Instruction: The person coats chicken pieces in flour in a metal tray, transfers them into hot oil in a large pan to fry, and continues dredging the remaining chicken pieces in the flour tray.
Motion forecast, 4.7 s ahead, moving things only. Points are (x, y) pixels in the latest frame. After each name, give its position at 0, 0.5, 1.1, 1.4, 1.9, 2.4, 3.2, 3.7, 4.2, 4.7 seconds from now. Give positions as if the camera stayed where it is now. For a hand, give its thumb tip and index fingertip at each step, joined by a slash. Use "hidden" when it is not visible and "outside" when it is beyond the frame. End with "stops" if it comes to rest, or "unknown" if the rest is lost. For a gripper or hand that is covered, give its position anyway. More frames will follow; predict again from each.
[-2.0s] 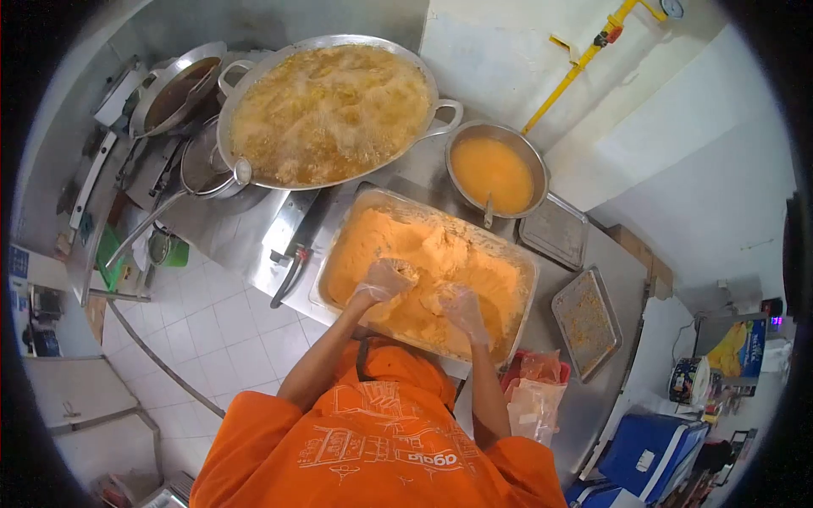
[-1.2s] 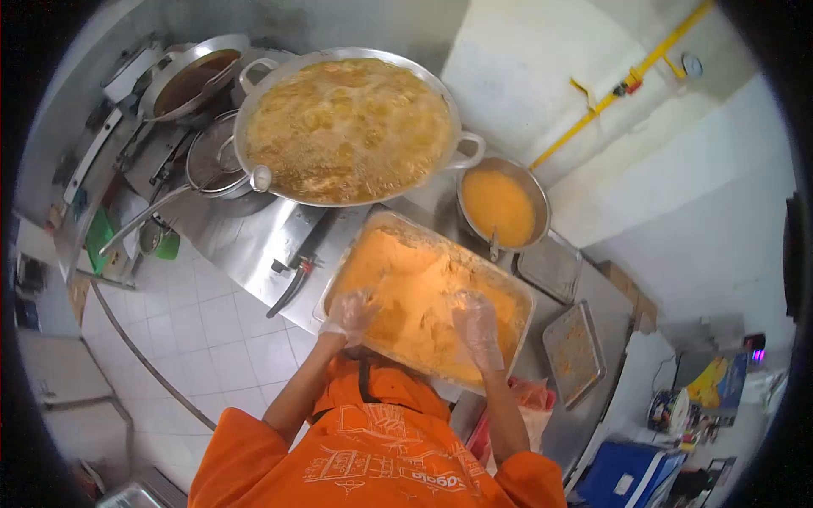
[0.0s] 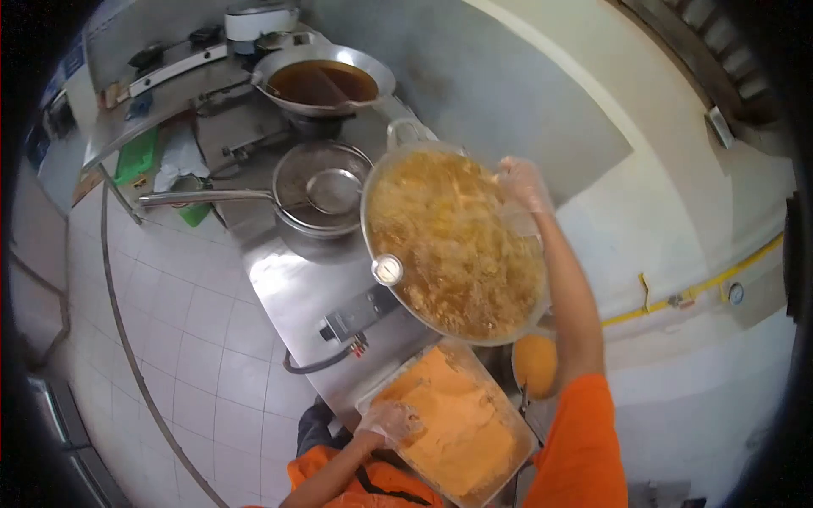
breaded chicken piece: hidden hidden hidden hidden hidden hidden hidden (454, 442) (481, 448) (441, 423)
left hand: (417, 427)/(415, 422) (446, 442)/(460, 422) (447, 409)/(444, 387) (447, 425)/(434, 403) (422, 418)/(425, 395) (424, 419)/(418, 411) (405, 416)/(408, 404) (388, 391)/(387, 394) (403, 414)/(405, 400) (454, 439)/(450, 417)
right hand: (501, 176)/(504, 171) (493, 430)/(501, 429) (462, 431)/(474, 429) (444, 437)/(461, 433) (427, 439)/(450, 430) (437, 434)/(448, 431) (451, 441)/(459, 436) (459, 448)/(458, 440) (480, 454)/(486, 447) (445, 440)/(452, 424)

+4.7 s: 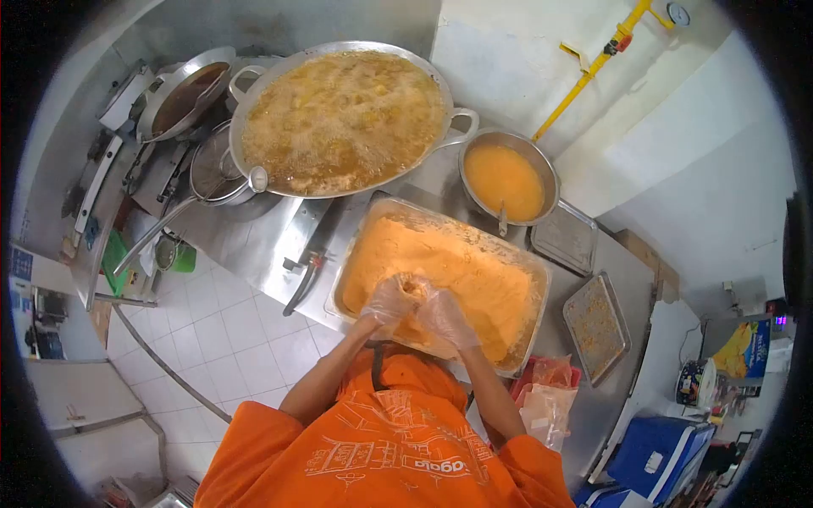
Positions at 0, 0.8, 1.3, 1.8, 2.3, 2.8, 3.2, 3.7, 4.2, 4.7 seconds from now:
breaded chicken piece: (413, 288) (424, 298) (435, 256) (375, 71) (368, 72) hidden hidden hidden hidden hidden
left hand: (423, 298)/(413, 277) (409, 293)/(400, 267) (386, 301)/(378, 284) (379, 294)/(373, 291) (379, 297)/(369, 288) (421, 314)/(412, 303) (419, 303)/(421, 300) (427, 317)/(418, 299) (423, 308)/(416, 295) (413, 324)/(408, 311)
right hand: (424, 304)/(423, 284) (431, 298)/(437, 290) (458, 238)/(450, 221) (389, 54)/(390, 55) (381, 45)/(378, 42) (461, 305)/(455, 290) (449, 314)/(449, 304) (452, 312)/(451, 305) (448, 271)/(452, 270) (436, 291)/(442, 264)

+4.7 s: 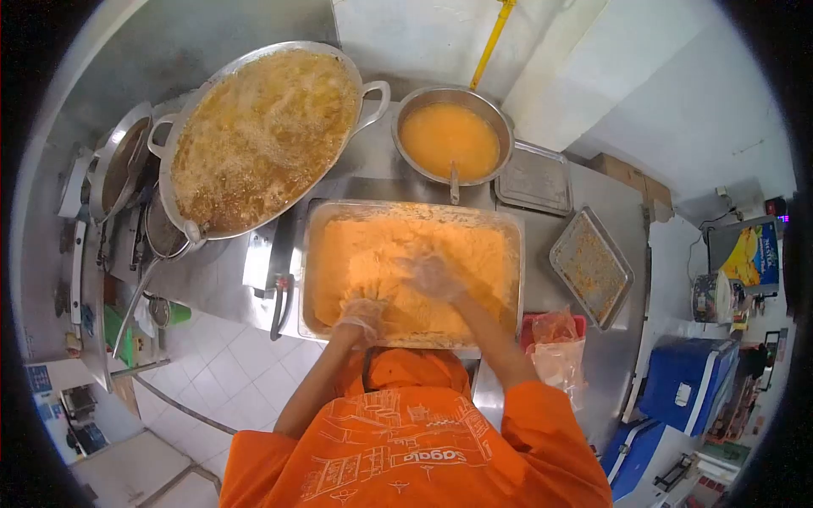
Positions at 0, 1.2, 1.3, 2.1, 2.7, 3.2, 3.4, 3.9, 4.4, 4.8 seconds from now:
left hand: (389, 319)/(382, 306) (384, 328)/(376, 296) (383, 330)/(376, 301) (369, 364)/(365, 332) (347, 310)/(345, 285) (373, 302)/(372, 299) (364, 295)/(365, 291) (366, 287)/(367, 286) (371, 282)/(376, 284) (362, 279)/(368, 283)
right hand: (402, 280)/(401, 250) (389, 286)/(385, 282) (384, 288)/(381, 283) (371, 261)/(373, 260) (409, 276)/(417, 273) (385, 301)/(398, 267) (383, 317)/(389, 287) (414, 282)/(392, 280) (421, 256)/(382, 271) (419, 247)/(379, 262)

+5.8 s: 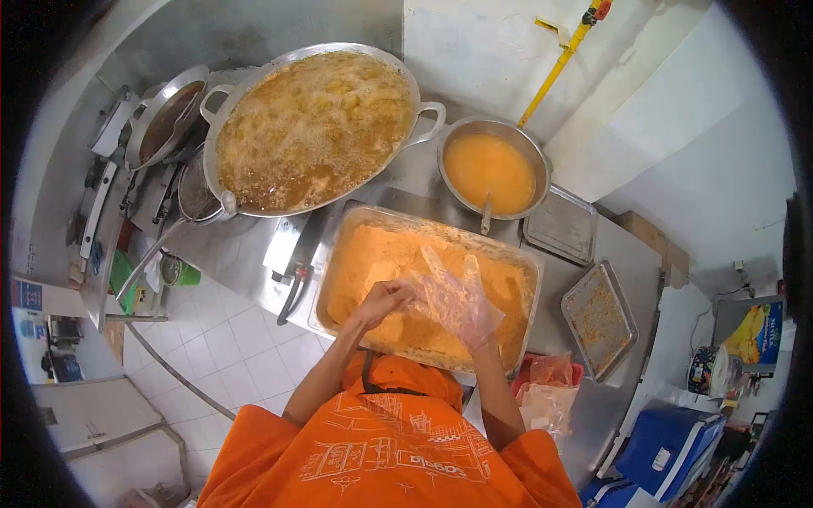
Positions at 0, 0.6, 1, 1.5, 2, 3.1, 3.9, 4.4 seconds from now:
metal tray of orange flour: (427, 291) (427, 291) (427, 291) (427, 291) (427, 291) (427, 291) (429, 289) (403, 316)
left hand: (412, 288)/(417, 293) (398, 280)/(401, 283) (396, 284)/(402, 287) (414, 304)/(418, 296) (418, 292)/(419, 274) (478, 310)/(481, 287) (371, 311)/(371, 291) (286, 322)/(291, 341)
right hand: (478, 266)/(435, 262) (482, 264)/(436, 255) (459, 288)/(444, 278) (428, 326)/(426, 307) (488, 309)/(469, 303) (524, 363)/(528, 337) (511, 342)/(518, 341) (512, 357)/(506, 361)

